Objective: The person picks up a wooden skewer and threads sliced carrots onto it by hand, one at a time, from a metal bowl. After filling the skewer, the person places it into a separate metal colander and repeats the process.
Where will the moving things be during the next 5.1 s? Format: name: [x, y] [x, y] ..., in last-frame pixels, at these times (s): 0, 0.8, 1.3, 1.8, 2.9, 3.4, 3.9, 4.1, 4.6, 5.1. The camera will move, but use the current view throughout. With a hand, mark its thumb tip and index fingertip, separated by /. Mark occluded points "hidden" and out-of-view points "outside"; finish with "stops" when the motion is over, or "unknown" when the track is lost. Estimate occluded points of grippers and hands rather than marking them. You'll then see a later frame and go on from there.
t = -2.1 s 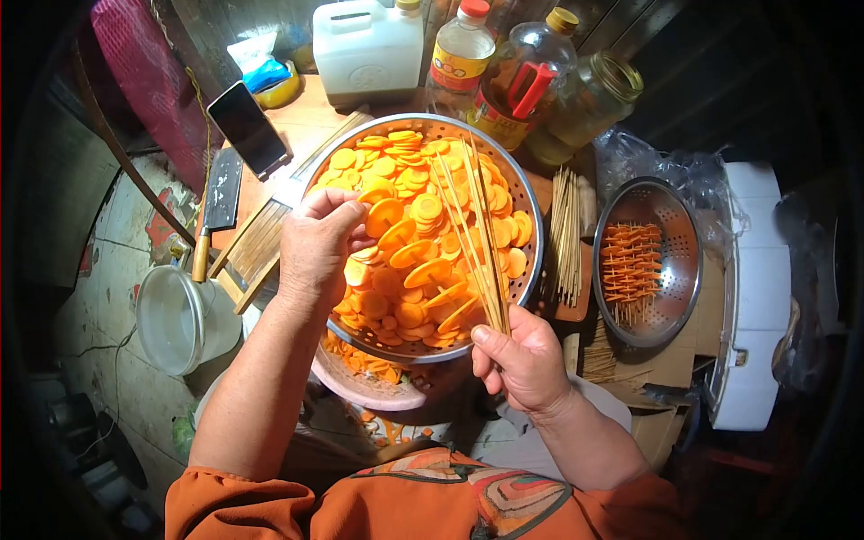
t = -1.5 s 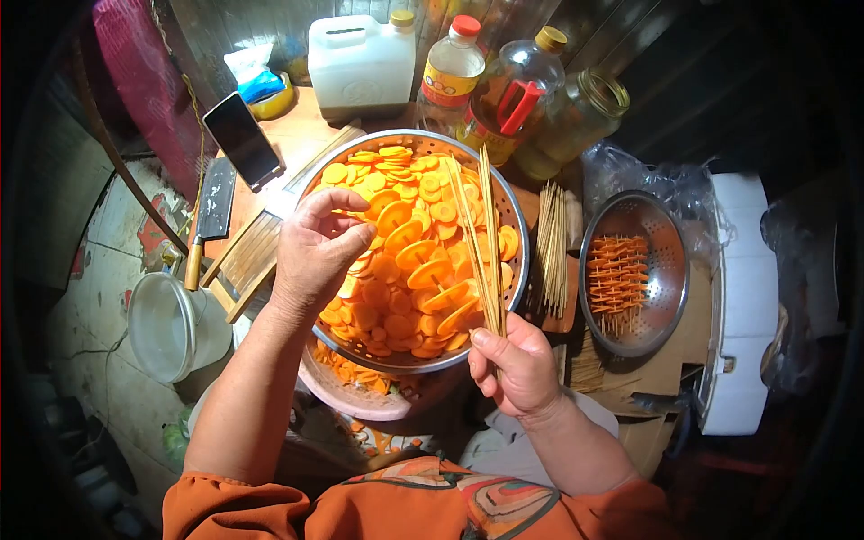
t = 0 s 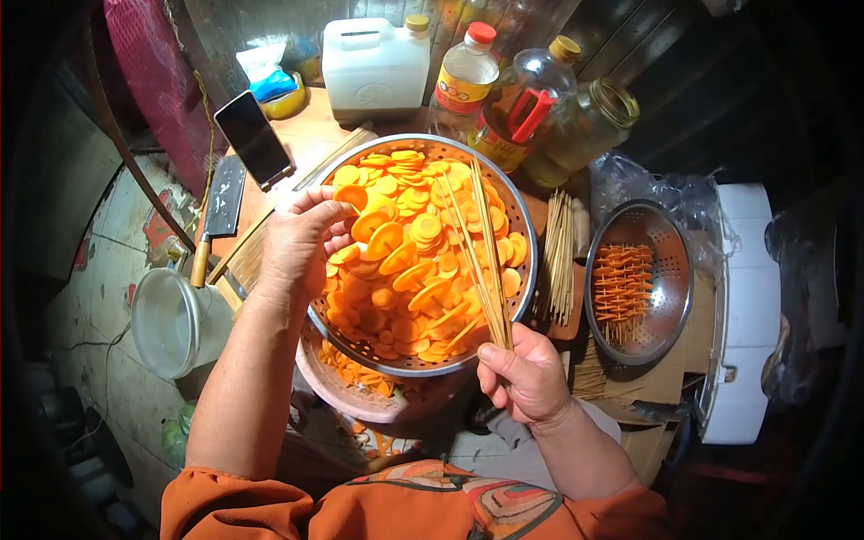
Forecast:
bundle of wooden skewers: [485, 263] [497, 265] [696, 277] [682, 291] [647, 283] [559, 227] [512, 248] [471, 287] [454, 299] [463, 297]
skewer with carrot slices: [412, 274] [430, 273] [673, 251] [660, 279] hidden hidden hidden hidden hidden hidden
skewer with carrot slices: hidden hidden hidden hidden hidden hidden hidden [448, 294] [421, 308] [434, 316]
carrot slice: [351, 200] [383, 210] [678, 209] hidden hidden hidden hidden hidden hidden hidden
carrot slice: hidden hidden hidden hidden hidden hidden hidden [392, 252] [370, 250] [389, 255]
left hand: [341, 202]/[337, 194] [348, 201]/[354, 195] outside/[709, 513] [661, 480]/[705, 447] [638, 508]/[674, 491] [428, 306]/[430, 287] [426, 304]/[417, 293] [397, 259]/[379, 256] [364, 251]/[358, 242] [383, 262]/[378, 258]
right hand: [486, 345]/[478, 349] [489, 340]/[485, 352] [668, 302]/[665, 303] [667, 315]/[664, 315] [639, 328]/[629, 324] [555, 307]/[539, 297] [518, 320]/[500, 316] [493, 352]/[480, 345] [478, 376]/[469, 359] [481, 376]/[472, 362]

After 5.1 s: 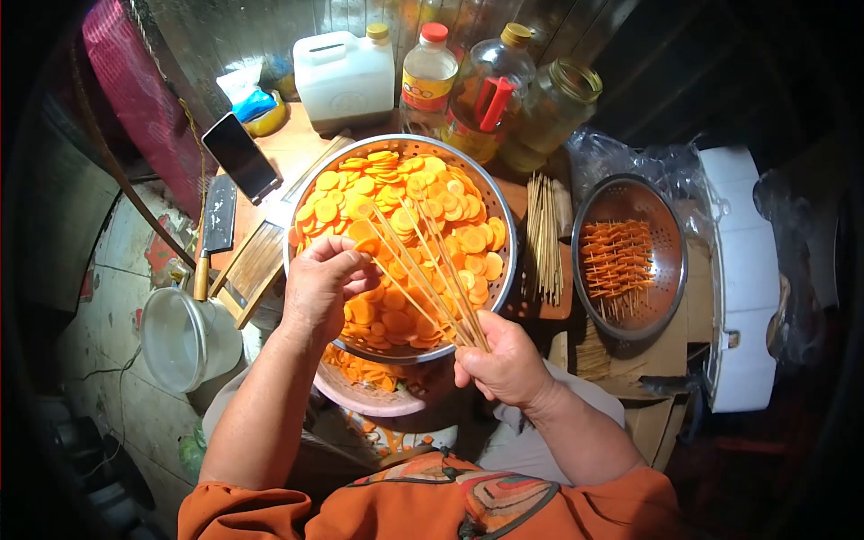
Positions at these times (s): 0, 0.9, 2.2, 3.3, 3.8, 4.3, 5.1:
bundle of wooden skewers: [437, 279] [486, 228] [462, 257] [505, 226] [459, 254] [446, 258] [481, 227]
skewer with carrot slices: [412, 300] [441, 241] [407, 273] [462, 238] [409, 272] [399, 278] [432, 237]
carrot slice: [366, 247] [468, 284] [457, 322] [488, 281] hidden hidden hidden
left hand: [361, 254]/[357, 251] [406, 253]/[410, 241] [340, 213]/[333, 207] [405, 241]/[394, 225] [339, 208]/[331, 202] [336, 221]/[331, 214] [367, 230]/[364, 207]
right hand: [461, 353]/[453, 341] [480, 302]/[472, 305] [476, 333]/[470, 336] [498, 295]/[490, 295] [471, 330]/[464, 332] [460, 332]/[454, 335] [477, 304]/[471, 299]

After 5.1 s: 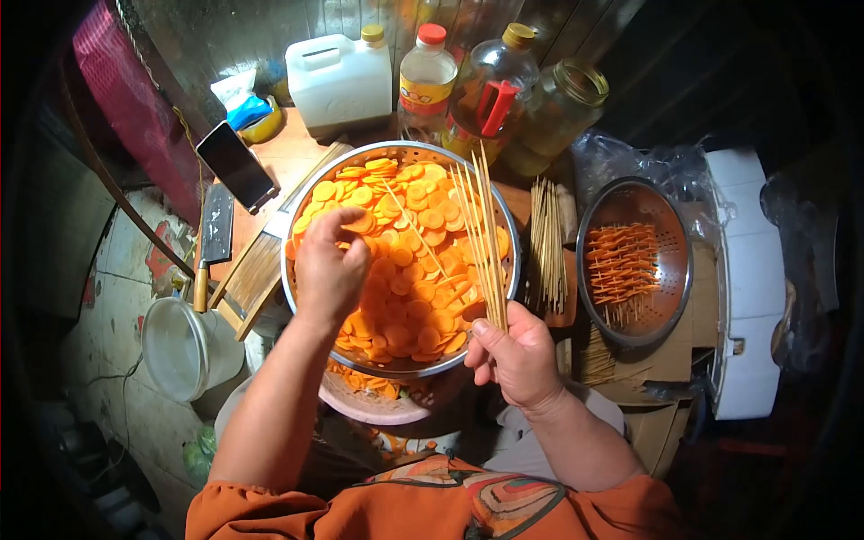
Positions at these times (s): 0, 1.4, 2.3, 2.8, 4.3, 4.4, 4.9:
bundle of wooden skewers: [483, 243] [454, 265] [458, 257] [465, 255] [485, 244] [483, 244] [465, 252]
skewer with carrot slices: [432, 254] [414, 296] [417, 283] [422, 275] [440, 247] [437, 247] [417, 260]
left hand: [365, 245]/[361, 220] [353, 264]/[344, 260] [400, 282]/[397, 272] [417, 288]/[413, 279] [357, 244]/[354, 234] [353, 243]/[346, 228] [359, 259]/[348, 256]
right hand: [479, 323]/[472, 317] [463, 342]/[457, 346] [461, 337]/[456, 339] [465, 333]/[456, 327] [479, 321]/[474, 325] [477, 321]/[470, 324] [466, 331]/[461, 332]

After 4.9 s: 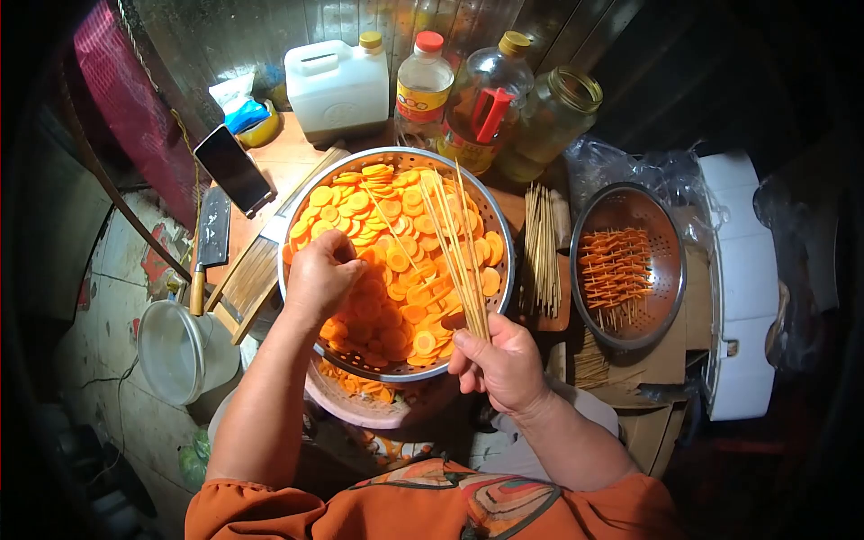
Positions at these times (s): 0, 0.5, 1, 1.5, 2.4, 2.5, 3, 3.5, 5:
bundle of wooden skewers: [460, 256] [430, 280] [433, 281] [453, 267] [461, 259] [462, 260] [435, 282] [443, 281] [451, 275]
skewer with carrot slices: [413, 265] [391, 298] [387, 301] [410, 278] [412, 270] [411, 269] [384, 299] [396, 294] [399, 287]
carrot slice: hidden [332, 232] [313, 221] [402, 273] hidden hidden hidden hidden hidden
carrot slice: hidden hidden hidden hidden hidden hidden [316, 226] [348, 235] [393, 280]
left hand: [356, 264]/[345, 260] [330, 238]/[325, 234] [308, 228]/[303, 219] [389, 276]/[389, 267] [361, 271]/[353, 261] [358, 267]/[349, 263] [313, 230]/[306, 222] [341, 242]/[338, 236] [334, 225]/[323, 221]
right hand: [462, 334]/[456, 335] [448, 351]/[445, 358] [450, 357]/[446, 364] [458, 342]/[456, 349] [467, 335]/[459, 338] [466, 337]/[459, 342] [449, 357]/[447, 364] [452, 353]/[449, 359] [463, 347]/[459, 354]

